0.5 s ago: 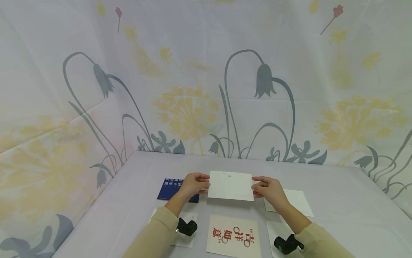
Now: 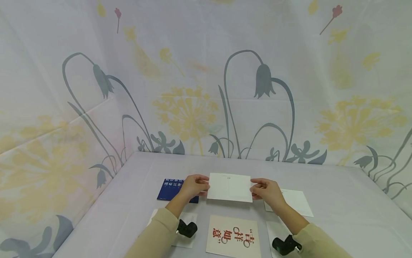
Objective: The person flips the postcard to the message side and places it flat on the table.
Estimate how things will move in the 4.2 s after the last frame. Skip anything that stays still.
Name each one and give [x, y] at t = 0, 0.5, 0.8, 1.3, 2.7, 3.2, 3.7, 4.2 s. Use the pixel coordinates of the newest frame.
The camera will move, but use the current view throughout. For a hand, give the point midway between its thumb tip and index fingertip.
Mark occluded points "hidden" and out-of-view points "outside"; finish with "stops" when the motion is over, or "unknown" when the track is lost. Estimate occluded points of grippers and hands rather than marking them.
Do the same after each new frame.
postcard with a pale white back: [230, 187] [228, 190] [228, 193] stops
left hand: [212, 182] [210, 186] [210, 188] [209, 189] [207, 192] [211, 200] [212, 208] [213, 218]
right hand: [252, 184] [250, 189] [250, 191] [250, 193] [252, 196] [251, 203] [250, 211] [247, 224]

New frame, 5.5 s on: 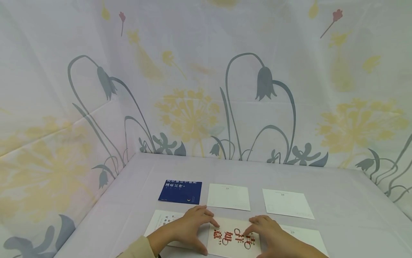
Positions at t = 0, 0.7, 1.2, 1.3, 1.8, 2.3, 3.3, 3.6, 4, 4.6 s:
cream postcard with red characters: [234, 238] [234, 237] [234, 235] [234, 233] [234, 230] [234, 224] [234, 215] [233, 213] [233, 216] [233, 219]
left hand: [216, 238] [216, 236] [215, 226] [215, 225] [212, 215] [211, 209] stops
right hand: [248, 246] [248, 242] [250, 226] [251, 222] [254, 220] [258, 224] [260, 218] [260, 217] [261, 217] [259, 211]

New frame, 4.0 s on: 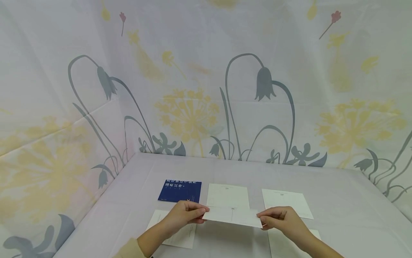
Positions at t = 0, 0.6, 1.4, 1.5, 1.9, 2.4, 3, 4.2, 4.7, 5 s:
cream postcard with red characters: [232, 216] [233, 218] [231, 227] [231, 228] [230, 231] [230, 233] stops
left hand: [209, 210] [210, 207] [209, 218] [209, 219] [209, 223] [208, 224] [208, 223] [190, 201] [183, 195] [179, 193]
right hand: [260, 217] [258, 211] [256, 219] [255, 220] [254, 223] [254, 225] [253, 223] [233, 205] [223, 201] [219, 199]

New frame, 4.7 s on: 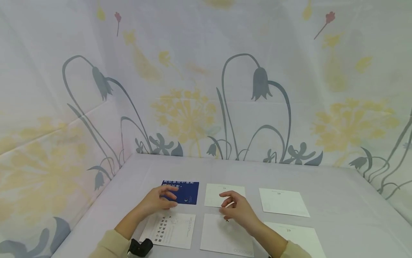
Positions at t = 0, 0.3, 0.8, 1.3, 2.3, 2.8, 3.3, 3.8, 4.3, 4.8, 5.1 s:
blue postcard with white characters: [178, 193] [178, 193] [178, 193] [178, 193] [178, 192] [177, 192] [178, 191] [178, 190] [178, 189] [177, 187] [175, 183]
left hand: [180, 196] [177, 194] [171, 191] [169, 191] [167, 195] [166, 193] [166, 193] [166, 191] [165, 188] [163, 182] [160, 178]
right hand: [221, 201] [216, 199] [207, 195] [200, 194] [190, 194] [191, 196] [192, 196] [193, 191] [195, 189] [198, 184] [196, 180]

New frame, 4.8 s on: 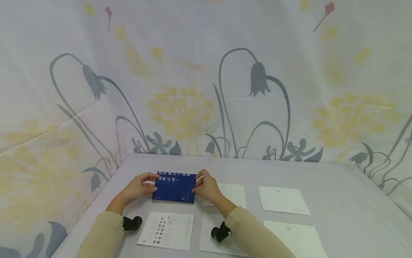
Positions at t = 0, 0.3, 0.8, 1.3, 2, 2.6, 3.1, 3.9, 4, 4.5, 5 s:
blue postcard with white characters: [174, 187] [173, 183] [173, 179] [173, 178] [173, 179] [172, 179] [170, 181] [171, 184] [171, 184] [172, 188] [173, 190]

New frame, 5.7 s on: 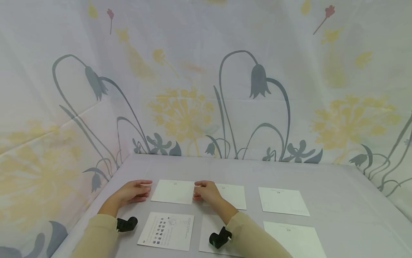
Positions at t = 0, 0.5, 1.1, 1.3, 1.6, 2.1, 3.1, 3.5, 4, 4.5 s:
left hand: [154, 185] [151, 187] [153, 192] [154, 194] [154, 198] [153, 210] [150, 230] [150, 231] [150, 231] [151, 223]
right hand: [197, 187] [195, 188] [191, 194] [189, 197] [189, 201] [184, 212] [181, 236] [183, 238] [184, 233] [188, 216]

